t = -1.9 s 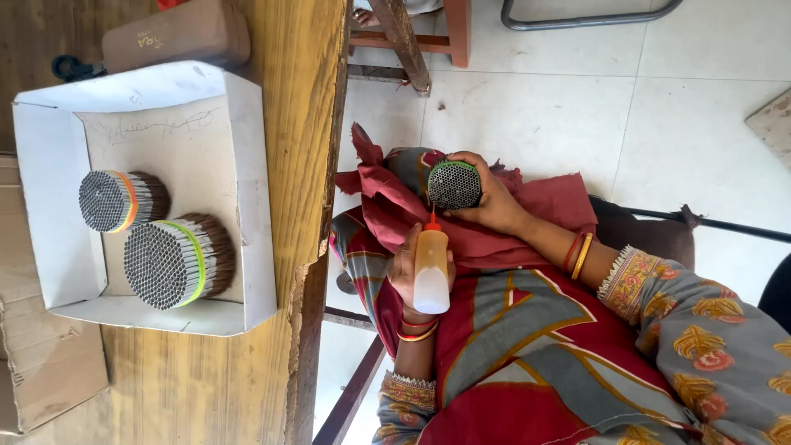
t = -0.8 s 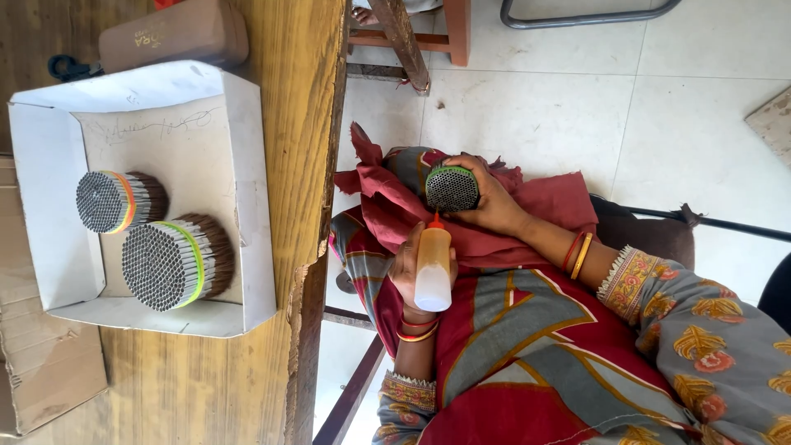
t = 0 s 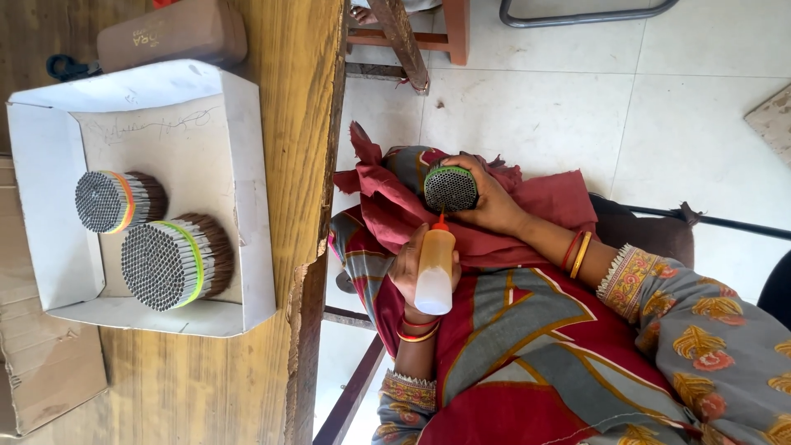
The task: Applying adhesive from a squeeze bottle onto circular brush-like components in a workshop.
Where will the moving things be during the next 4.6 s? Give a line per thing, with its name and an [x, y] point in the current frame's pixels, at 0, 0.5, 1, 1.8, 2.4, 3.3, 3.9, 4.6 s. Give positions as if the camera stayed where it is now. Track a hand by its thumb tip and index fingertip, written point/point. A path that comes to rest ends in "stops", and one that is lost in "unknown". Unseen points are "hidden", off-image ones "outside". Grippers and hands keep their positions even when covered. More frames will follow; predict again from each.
left hand: [456, 248]/[423, 223] [455, 252]/[424, 229] [455, 242]/[420, 216] [457, 236]/[422, 213] [445, 236]/[409, 214] [461, 239]/[431, 214] [462, 243]/[433, 218] [472, 244]/[440, 217]

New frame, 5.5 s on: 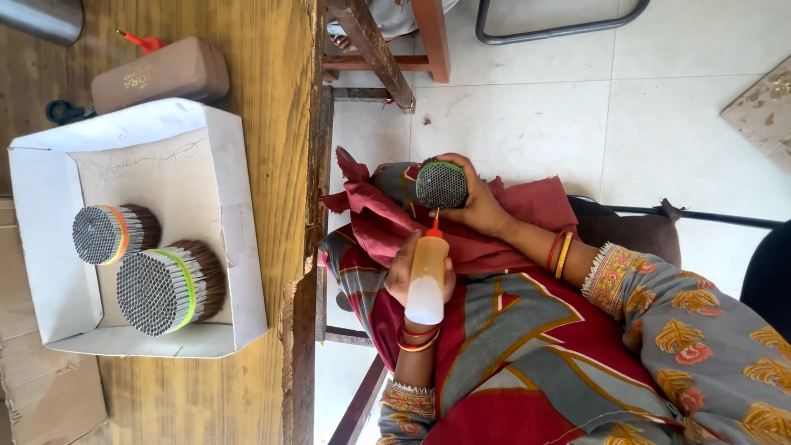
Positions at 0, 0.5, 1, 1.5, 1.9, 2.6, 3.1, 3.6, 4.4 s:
squeeze glue bottle with red nozzle: [428, 274] [415, 270] [440, 258] [445, 257] [414, 264] [424, 264] [420, 262] [382, 256] [403, 232]
small green-banded brush bundle: [441, 184] [447, 179] [440, 189] [439, 188] [452, 175] [449, 178] [448, 182] [444, 161] [96, 5]
left hand: [449, 254]/[417, 231] [439, 253]/[412, 230] [461, 238]/[428, 214] [466, 236]/[431, 214] [433, 244]/[407, 228] [444, 244]/[414, 224] [440, 240]/[407, 219] [384, 254]/[402, 229] [406, 228]/[420, 213]
right hand: [432, 216]/[439, 159] [435, 212]/[444, 153] [435, 216]/[437, 163] [435, 215]/[436, 164] [440, 207]/[452, 148] [437, 210]/[449, 150] [437, 214]/[445, 155] [431, 195]/[445, 131] [107, 69]/outside

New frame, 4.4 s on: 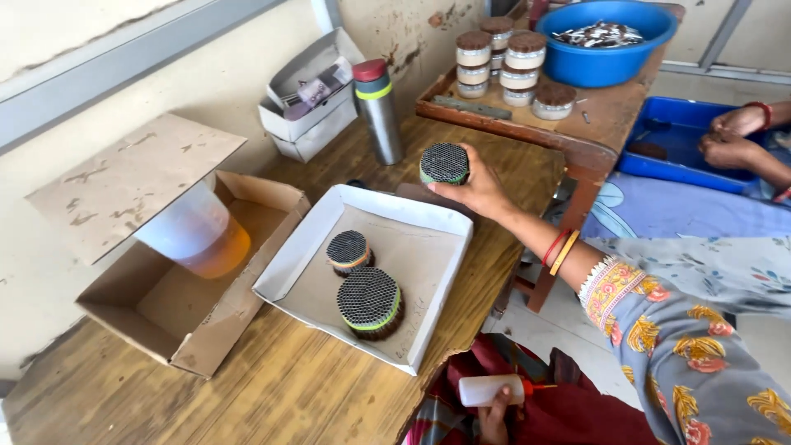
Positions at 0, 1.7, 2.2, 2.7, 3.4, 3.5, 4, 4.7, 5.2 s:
squeeze glue bottle with red nozzle: [494, 391] hidden hidden hidden [454, 389] [448, 393] [442, 393] [484, 412] [508, 428]
small green-banded brush bundle: [445, 166] [335, 232] stops
small orange-banded brush bundle: [350, 253] [503, 175] [493, 170] [494, 182] [511, 380] [507, 385] [504, 398] [529, 386] [530, 387]
right hand: [432, 189]/[449, 146] [496, 181]/[517, 156] [475, 191]/[478, 159] [481, 184]/[484, 169] [530, 353]/[505, 355] [529, 361]/[503, 362] [512, 425]/[494, 370] [522, 426]/[524, 361] [520, 410]/[524, 363]

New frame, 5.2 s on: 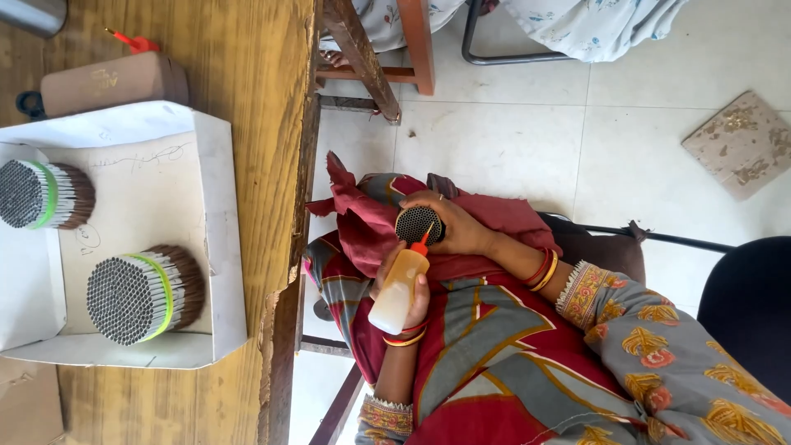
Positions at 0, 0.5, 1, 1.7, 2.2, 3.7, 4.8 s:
squeeze glue bottle with red nozzle: [400, 287] [419, 285] stops
left hand: [421, 271]/[396, 246] [440, 263]/[409, 240] [444, 265]/[411, 243] [447, 266]/[415, 246] [446, 267]/[415, 246] [439, 270]/[406, 246] [442, 265]/[407, 245]

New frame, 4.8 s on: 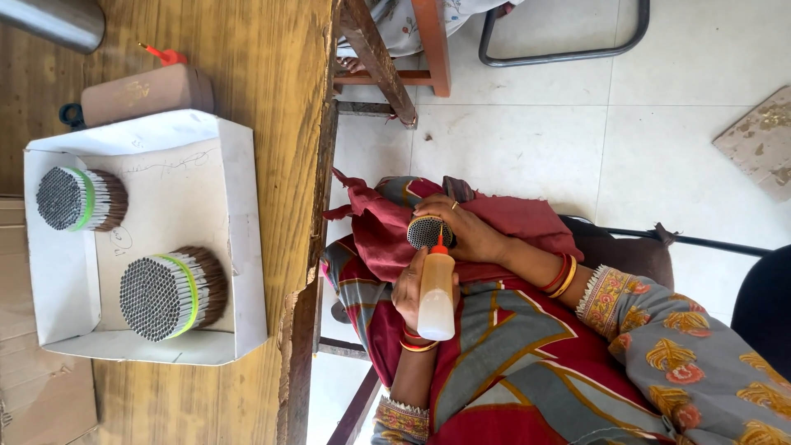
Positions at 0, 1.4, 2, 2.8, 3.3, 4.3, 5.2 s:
squeeze glue bottle with red nozzle: [436, 292] [440, 297] [444, 285] [441, 292] [441, 290] [444, 294] [378, 286]
small orange-banded brush bundle: [429, 234] [428, 233] [431, 234] [435, 225] [433, 225] [432, 228] [440, 188]
left hand: [457, 269]/[422, 249] [460, 276]/[427, 254] [456, 276]/[427, 256] [462, 270]/[427, 247] [461, 268]/[428, 246] [462, 271]/[429, 249] [380, 280]/[395, 257]
right hand: [428, 252]/[419, 213] [428, 255]/[419, 213] [432, 258]/[423, 218] [431, 247]/[422, 206] [430, 247]/[421, 205] [430, 249]/[421, 206] [426, 223]/[434, 164]

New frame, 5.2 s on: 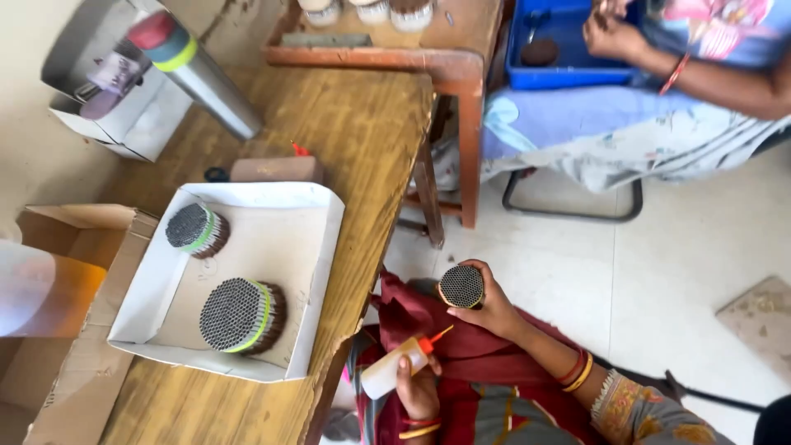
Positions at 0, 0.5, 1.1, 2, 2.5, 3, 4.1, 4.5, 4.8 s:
squeeze glue bottle with red nozzle: [397, 366] [428, 351] [413, 342] [412, 358] [389, 369] [403, 352] [403, 349] [404, 350] [400, 356]
small orange-banded brush bundle: [461, 287] [351, 177] [342, 164] [342, 164] [342, 164] [342, 164] [342, 164] [342, 164] [353, 161]
dark red cloth rag: [467, 340] [467, 340] [471, 318] [445, 332] [447, 326] [450, 328] [466, 350] [456, 368] [456, 368]
left hand: [400, 359]/[415, 341] [421, 290]/[440, 271] [410, 339]/[426, 322] [418, 355]/[429, 326] [388, 362]/[409, 336] [396, 350]/[418, 326] [391, 351]/[422, 328] [396, 349]/[426, 329] [393, 353]/[425, 334]
right hand: [450, 309]/[461, 262] [358, 211]/[373, 150] [496, 300]/[484, 297] [460, 316]/[453, 306] [475, 302]/[467, 295] [471, 320]/[466, 310] [470, 338]/[462, 331] [378, 214]/[387, 141] [346, 194]/[356, 136]

